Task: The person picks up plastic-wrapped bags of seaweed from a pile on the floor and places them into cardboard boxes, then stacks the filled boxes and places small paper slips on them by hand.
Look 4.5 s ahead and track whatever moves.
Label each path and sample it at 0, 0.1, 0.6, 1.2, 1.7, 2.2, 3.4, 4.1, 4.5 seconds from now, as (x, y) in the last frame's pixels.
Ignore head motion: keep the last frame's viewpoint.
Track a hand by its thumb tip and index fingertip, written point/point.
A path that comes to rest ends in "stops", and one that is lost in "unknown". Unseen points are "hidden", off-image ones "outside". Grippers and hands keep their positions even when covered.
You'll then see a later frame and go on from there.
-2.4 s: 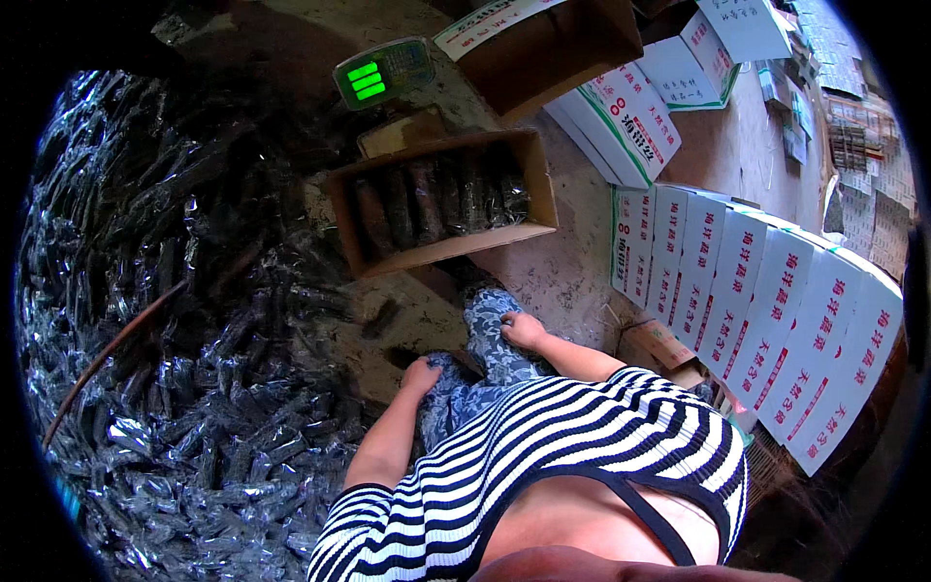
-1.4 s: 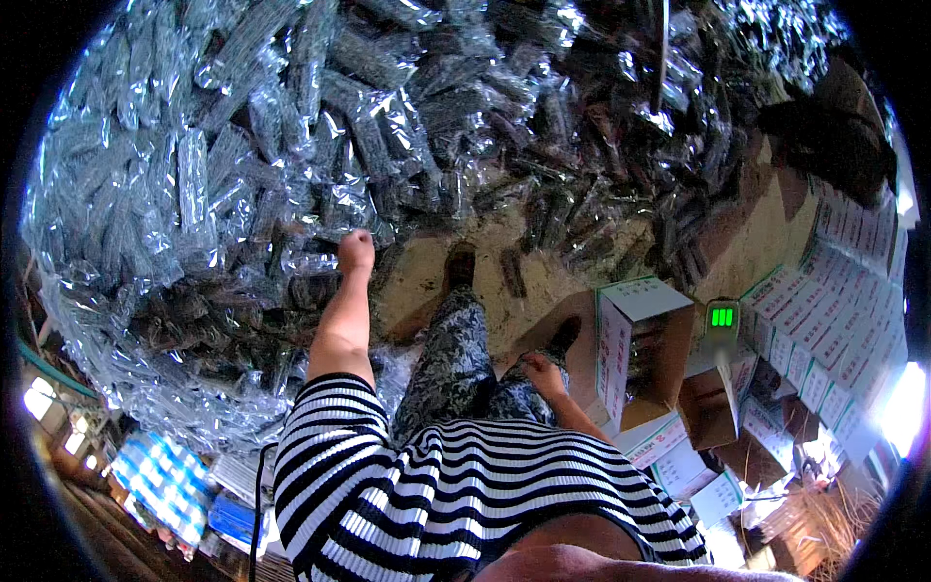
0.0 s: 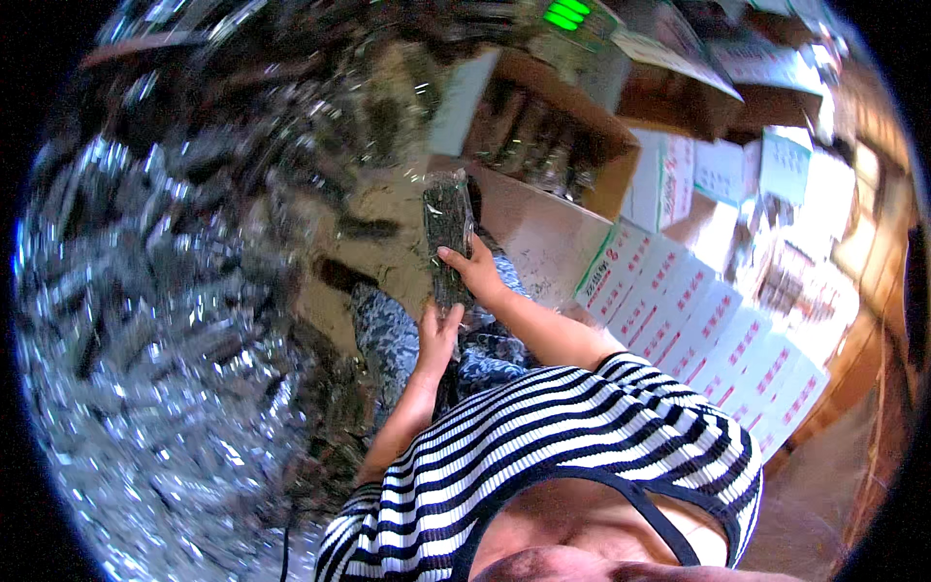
plastic-wrapped seaweed bag: (447, 236) (489, 241) (565, 174) (565, 174) (567, 163) (465, 222) stops
open cardboard box of seaweed: (541, 138) (541, 138) (529, 147) (523, 144) (500, 154) (503, 158) (587, 228) (803, 471) (799, 444)
left hand: (454, 309)/(445, 296) (462, 308)/(454, 295) (465, 324)/(455, 317) (495, 318)/(488, 295) (479, 288)/(472, 276) (465, 134)/(436, 113) (546, 123)/(529, 119) (888, 398)/(889, 387) (867, 400)/(871, 396)
right hand: (445, 250)/(450, 237) (496, 231)/(496, 227) (602, 229)/(612, 226) (582, 208)/(582, 210) (555, 175)/(578, 181) (561, 207)/(575, 189) (656, 334)/(651, 330) (748, 547)/(744, 549) (748, 513)/(746, 512)

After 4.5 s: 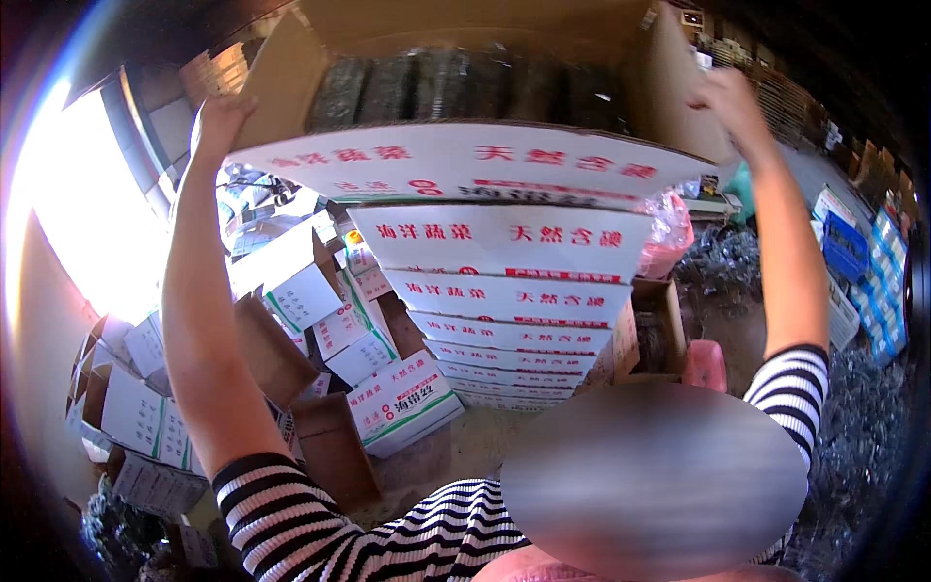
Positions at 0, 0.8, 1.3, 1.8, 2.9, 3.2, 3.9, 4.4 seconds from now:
open cardboard box of seaweed: (473, 116) (551, 159) (521, 175) (501, 162) (470, 130) (455, 147) (472, 116) (487, 103)
stack of white printed boxes: (502, 298) (502, 298) (502, 298) (502, 298) (502, 298) (502, 298) (509, 271) (512, 238)
left hand: (257, 107)/(250, 103) (413, 205)/(426, 208) (373, 175)/(374, 170) (378, 120)/(374, 110) (389, 115)/(374, 94) (327, 173)/(310, 157) (431, 272)/(393, 238) (424, 221)/(412, 209)
right hand: (694, 91)/(695, 94) (698, 191)/(685, 196) (667, 204)/(653, 207) (620, 205)/(603, 207) (593, 196)/(581, 208) (603, 203)/(602, 203) (646, 172)/(641, 173) (609, 168)/(605, 169)

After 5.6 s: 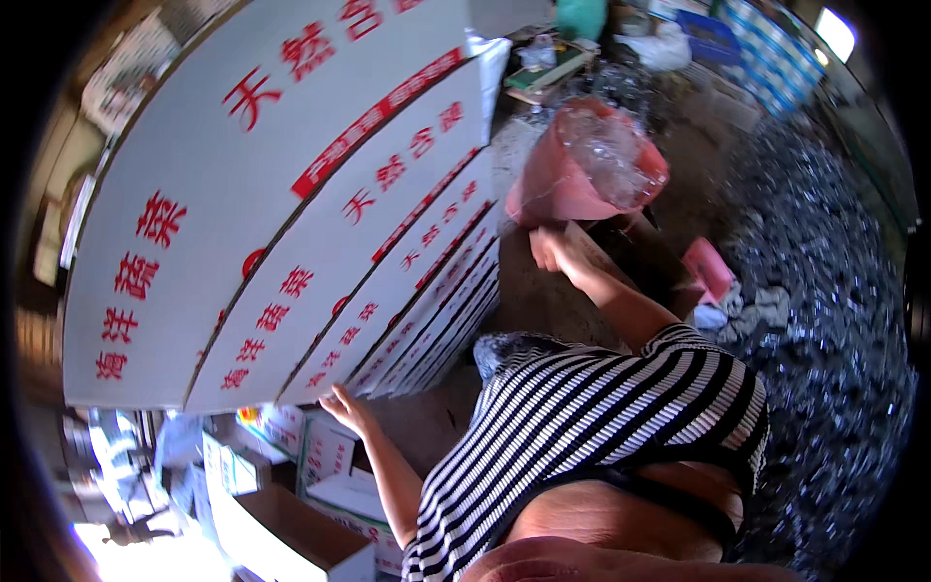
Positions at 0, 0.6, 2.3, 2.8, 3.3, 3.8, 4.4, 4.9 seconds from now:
stack of white printed boxes: (393, 284) (371, 306) stops
bunch of white paper slips: hidden hidden (697, 289) (714, 279) (692, 243) (649, 262) (529, 304) (448, 261)
single white paper slip: hidden hidden hidden hidden hidden hidden (389, 337) (89, 239)
left hand: (333, 390)/(322, 387) (518, 403)/(514, 401) (698, 383)/(699, 377) (678, 370)/(672, 368) (689, 243)/(686, 245) (642, 278)/(641, 285) (385, 357)/(387, 364) (91, 245)/(78, 259)
right hand: (543, 236)/(542, 258) (604, 346)/(605, 344) (695, 287)/(697, 288) (721, 285)/(720, 283) (703, 248)/(694, 240) (659, 260)/(643, 254) (533, 302)/(515, 293) (453, 255)/(430, 247)

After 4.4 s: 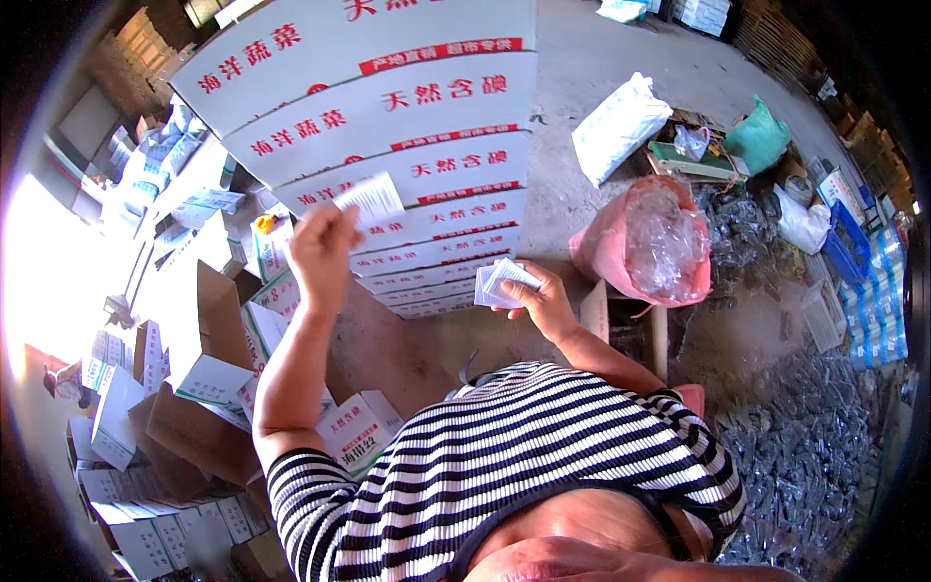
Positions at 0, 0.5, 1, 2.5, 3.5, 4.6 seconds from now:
bunch of white paper slips: (505, 284) (467, 191) (455, 117) (437, 157) (459, 160) (468, 182)
single white paper slip: (370, 201) outside hidden hidden hidden hidden
left hand: (354, 212)/(351, 220) outside (427, 130)/(427, 120) (421, 178)/(402, 177) (385, 172)/(386, 158) (417, 210)/(415, 226)
right hand: (509, 283)/(501, 266) (474, 188)/(463, 171) (468, 124)/(452, 100) (443, 159)/(426, 141) (465, 165)/(457, 151) (466, 190)/(459, 183)

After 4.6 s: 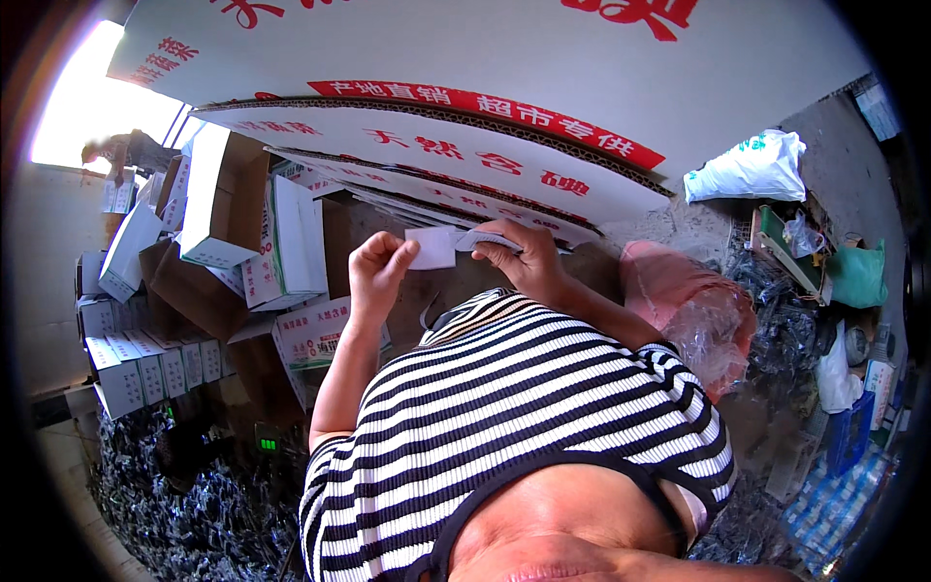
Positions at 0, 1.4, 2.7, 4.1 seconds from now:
bunch of white paper slips: (487, 240) (486, 269) (491, 253) (468, 260)
left hand: (414, 244)/(403, 264) (441, 242)/(438, 256) (459, 257)/(455, 269) (453, 261)/(454, 269)
right hand: (479, 251)/(475, 237) (494, 269)/(490, 262) (489, 253)/(488, 252) (467, 260)/(466, 252)

